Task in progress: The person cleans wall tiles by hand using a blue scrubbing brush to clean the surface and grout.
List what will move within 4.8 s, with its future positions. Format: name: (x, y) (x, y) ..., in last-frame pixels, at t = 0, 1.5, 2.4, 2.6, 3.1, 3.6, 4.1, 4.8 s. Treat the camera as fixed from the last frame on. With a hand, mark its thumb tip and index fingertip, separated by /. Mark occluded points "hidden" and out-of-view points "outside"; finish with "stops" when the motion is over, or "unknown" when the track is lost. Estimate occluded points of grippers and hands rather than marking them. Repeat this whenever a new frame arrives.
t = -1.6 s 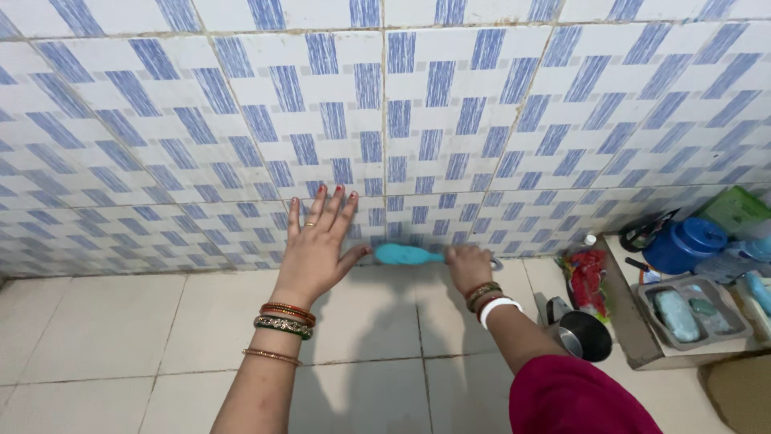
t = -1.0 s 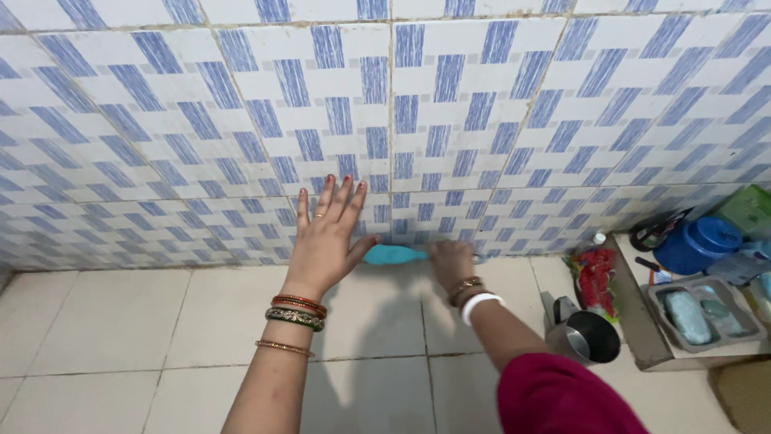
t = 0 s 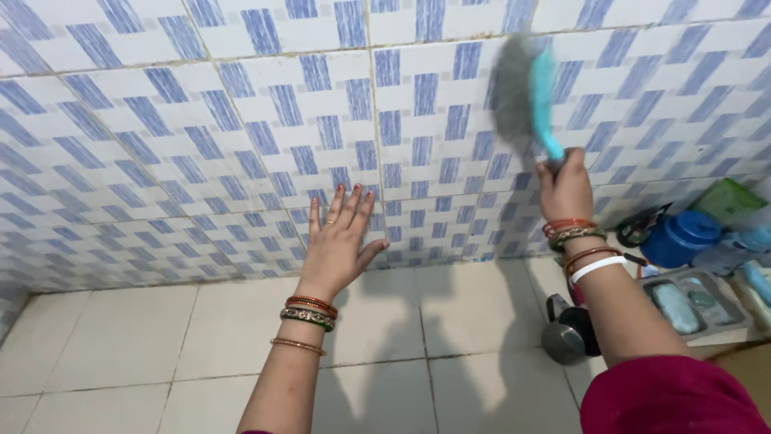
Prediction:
turquoise scrubbing brush with grey bristles: (538, 115) outside outside outside outside outside outside (640, 7)
left hand: (388, 241)/(371, 191) outside outside outside outside outside outside (626, 12)/(574, 28)
right hand: (537, 171)/(555, 163) outside outside outside outside outside outside outside

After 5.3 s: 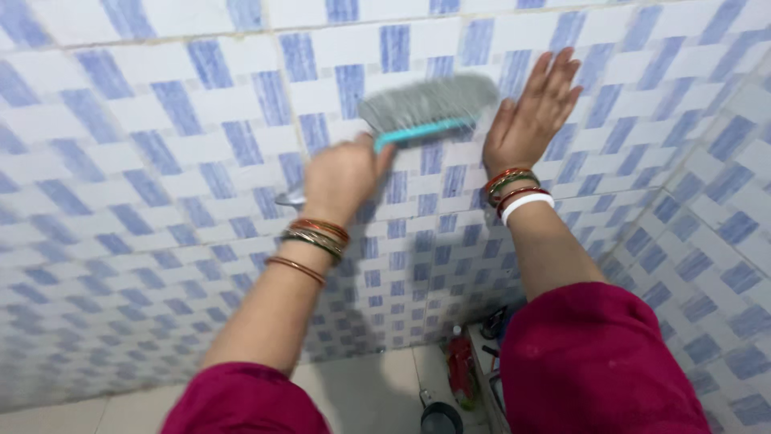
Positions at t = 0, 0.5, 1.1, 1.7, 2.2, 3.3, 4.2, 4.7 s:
turquoise scrubbing brush with grey bristles: (404, 128) (326, 42) (351, 60) (318, 129) (282, 217) (382, 163) (323, 163) (370, 178)
left hand: (388, 150)/(358, 158) (319, 74)/(291, 87) (339, 97)/(312, 110) (310, 158)/(284, 167) (276, 225)/(241, 232) (369, 176)/(341, 182) (316, 173)/(286, 187) (364, 183)/(334, 192)

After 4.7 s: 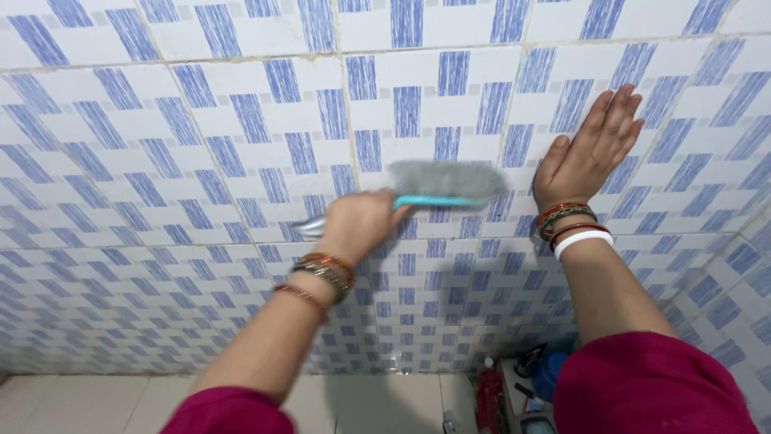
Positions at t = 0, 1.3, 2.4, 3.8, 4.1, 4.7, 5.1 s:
turquoise scrubbing brush with grey bristles: (419, 197) (412, 193) (448, 271) (398, 308) (447, 280) (420, 321) (419, 318)
left hand: (413, 200)/(383, 207) (399, 203)/(365, 209) (437, 288)/(421, 294) (331, 247)/(340, 221) stops
right hand: (568, 136)/(611, 89) (570, 137)/(614, 89) (373, 318)/(372, 311) (426, 325)/(438, 315) (474, 305)/(493, 300) (453, 332)/(467, 322) (454, 325)/(463, 314)

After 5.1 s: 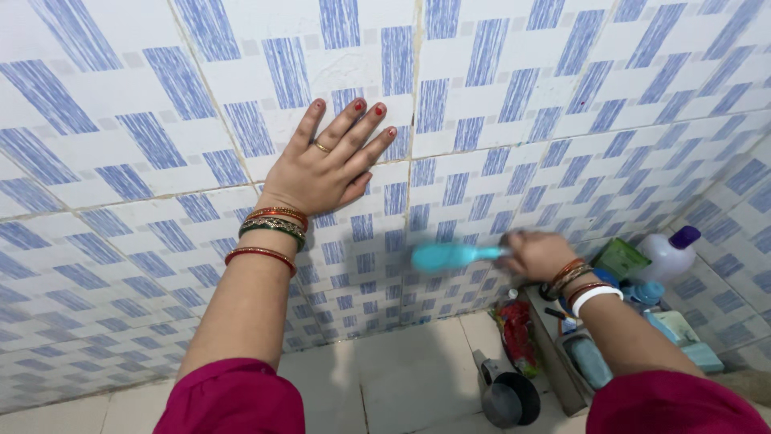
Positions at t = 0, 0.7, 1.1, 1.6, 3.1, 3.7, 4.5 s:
turquoise scrubbing brush with grey bristles: (460, 254) (481, 266) (562, 166) (624, 114) (527, 204) (498, 220) (469, 258)
right hand: (505, 254)/(512, 240) (526, 255)/(533, 241) (586, 194)/(599, 186) (617, 169)/(633, 176) (561, 224)/(572, 216) (535, 238)/(547, 228) (521, 243)/(530, 233)

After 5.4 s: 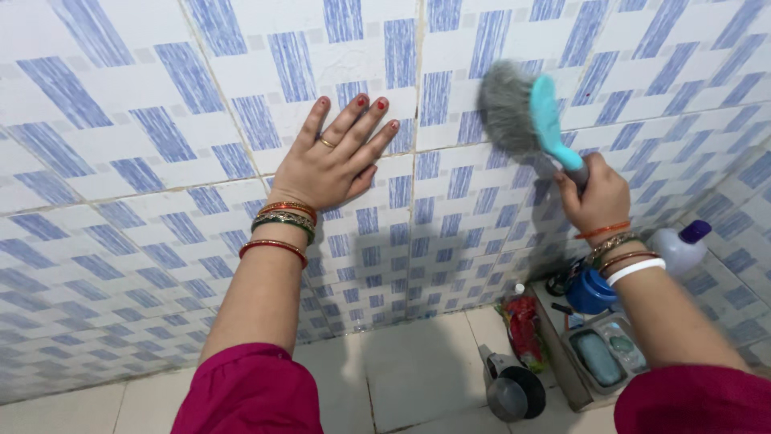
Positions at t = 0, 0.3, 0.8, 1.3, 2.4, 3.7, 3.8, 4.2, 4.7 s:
turquoise scrubbing brush with grey bristles: (540, 127) (447, 271) (530, 178) (459, 297) (440, 278) (453, 301) (455, 300) (461, 292) (469, 282)
left hand: (375, 159)/(397, 119) (373, 159)/(395, 119) (373, 156)/(390, 121) (356, 159)/(377, 126) (360, 159)/(376, 126) (416, 272)/(439, 242) (421, 291)/(438, 261) (438, 313)/(454, 285) (432, 324)/(441, 290)
right hand: (553, 182)/(572, 180) (491, 268)/(498, 253) (506, 231)/(503, 242) (441, 298)/(418, 304) (422, 292)/(397, 298) (433, 308)/(412, 305) (434, 305)/(416, 291) (434, 308)/(415, 290) (435, 308)/(425, 285)

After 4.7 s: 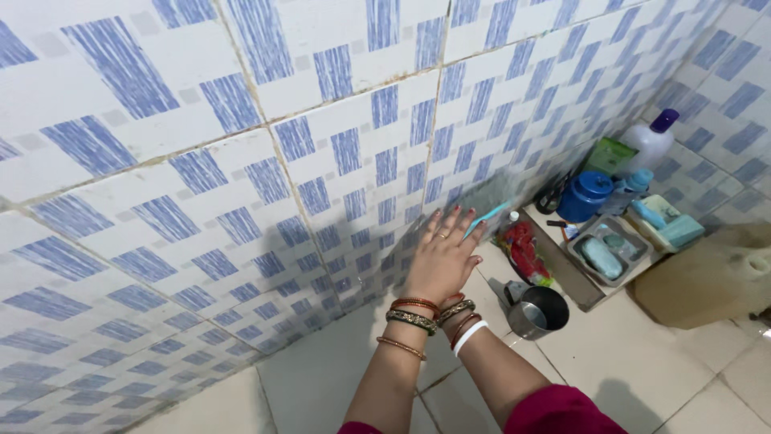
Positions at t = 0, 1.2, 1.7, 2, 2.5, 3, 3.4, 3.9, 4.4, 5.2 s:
turquoise scrubbing brush with grey bristles: (484, 215) (430, 279) (542, 153) (576, 147) (601, 27) outside outside outside outside outside
left hand: (479, 260)/(479, 223) (450, 231)/(455, 201) (496, 227)/(500, 188) (560, 106)/(570, 44) outside outside outside outside outside outside
right hand: (456, 250)/(439, 230) (407, 294)/(384, 288) (518, 190)/(497, 203) (559, 187)/(545, 207) (613, 78)/(612, 77) outside/(639, 11) outside outside outside outside

